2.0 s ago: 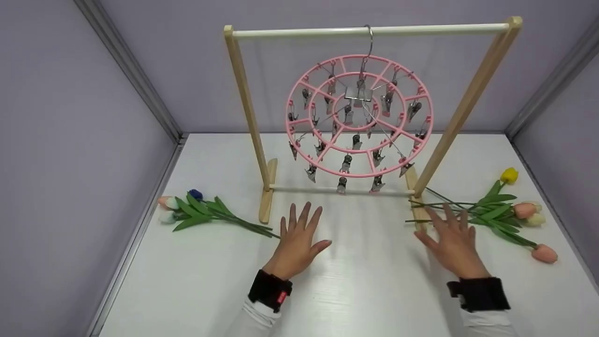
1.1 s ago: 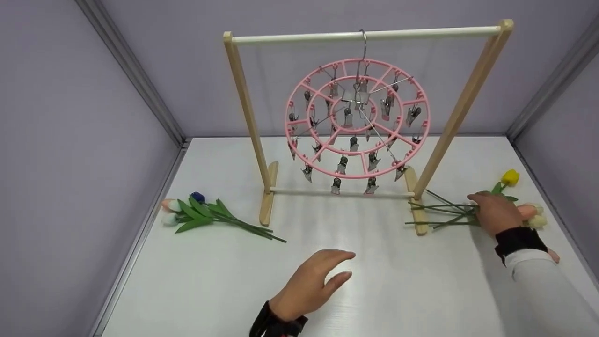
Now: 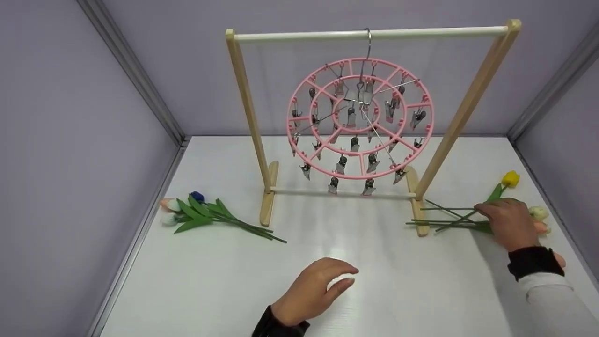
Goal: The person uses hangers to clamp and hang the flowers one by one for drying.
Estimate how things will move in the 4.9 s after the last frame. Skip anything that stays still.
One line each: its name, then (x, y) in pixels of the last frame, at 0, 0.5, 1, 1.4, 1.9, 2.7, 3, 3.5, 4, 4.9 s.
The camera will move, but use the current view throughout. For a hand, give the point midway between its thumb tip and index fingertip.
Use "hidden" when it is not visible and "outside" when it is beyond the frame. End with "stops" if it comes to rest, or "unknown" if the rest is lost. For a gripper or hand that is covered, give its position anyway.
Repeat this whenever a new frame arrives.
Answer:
cream white tulip: (487, 210) (494, 191) (467, 193) (421, 206) (374, 227) (364, 236) (367, 226) (356, 233) (353, 226) (349, 200)
left hand: (356, 274) (355, 272) (357, 232) (368, 213) (369, 217) (354, 217) (353, 210) (351, 217) (346, 211) (354, 182)
right hand: (478, 207) (487, 188) (462, 192) (413, 204) (371, 225) (361, 233) (364, 229) (353, 237) (387, 205) (405, 156)

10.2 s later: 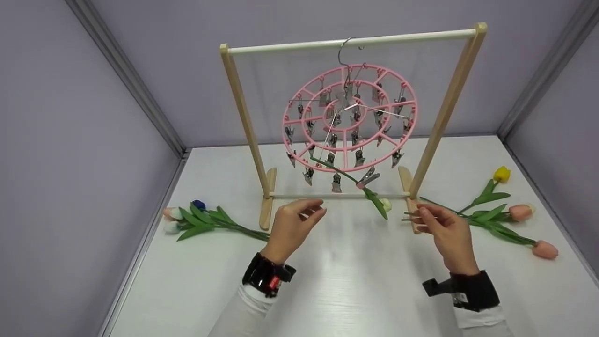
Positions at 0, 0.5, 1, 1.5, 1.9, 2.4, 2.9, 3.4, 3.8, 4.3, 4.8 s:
peach pink tulip: (488, 227) (488, 227) (488, 227) (488, 227) (486, 225) (474, 227) (430, 234) (394, 234) (379, 231) (361, 231) (353, 219)
left hand: (325, 205) (314, 225) (311, 233) (314, 236) (319, 239) (329, 245) (341, 246) (357, 234) (361, 221) (363, 219) (358, 212)
right hand: (417, 206) (455, 209) (480, 216) (503, 232) (504, 230) (496, 235) (449, 239) (410, 239) (386, 239) (368, 241) (409, 172)

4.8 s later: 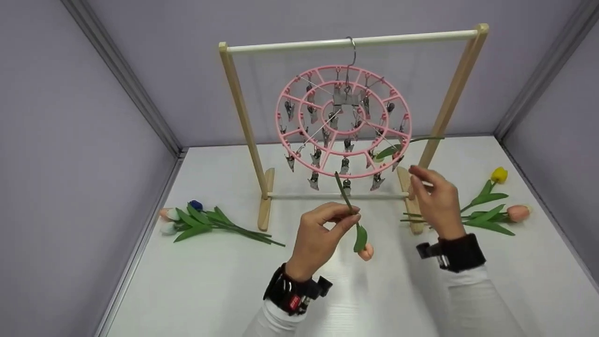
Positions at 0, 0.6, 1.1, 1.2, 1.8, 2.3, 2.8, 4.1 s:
peach pink tulip: (357, 221) (351, 217) (351, 215) (350, 216) (346, 214) (340, 212) (342, 208) (351, 192)
left hand: (360, 214) (355, 211) (356, 210) (355, 209) (351, 208) (345, 205) (348, 201) (356, 178)
right hand: (409, 172) (395, 153) (386, 168) (382, 171) (361, 180) (350, 181) (356, 180) (367, 178)

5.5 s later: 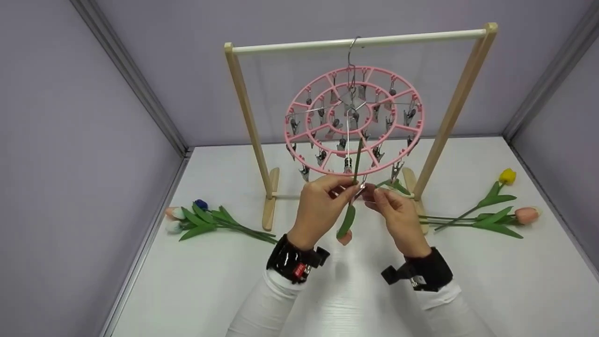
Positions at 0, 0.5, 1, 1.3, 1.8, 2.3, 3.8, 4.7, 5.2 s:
peach pink tulip: (353, 198) (354, 198) (350, 196) (350, 197) (340, 197) (329, 188) stops
left hand: (358, 183) (357, 189) (351, 192) (347, 192) (338, 199) (322, 219) (353, 275) (355, 269) (362, 262)
right hand: (369, 188) (385, 203) (397, 203) (402, 203) (412, 208) (439, 215) (470, 220) (462, 219) (461, 208)

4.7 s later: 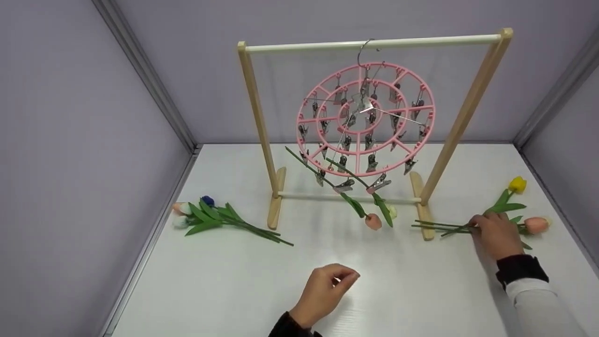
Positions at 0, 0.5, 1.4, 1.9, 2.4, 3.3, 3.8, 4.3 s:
cream white tulip: (483, 227) (481, 218) (409, 235) (392, 220) (370, 234) (378, 218) (378, 209) (375, 203)
left hand: (359, 272) (367, 265) (377, 229) (359, 221) (345, 218) (374, 206) (380, 203) (378, 194)
right hand: (469, 226) (468, 214) (406, 234) (398, 243) (388, 244) (377, 228) (415, 171) (397, 166)

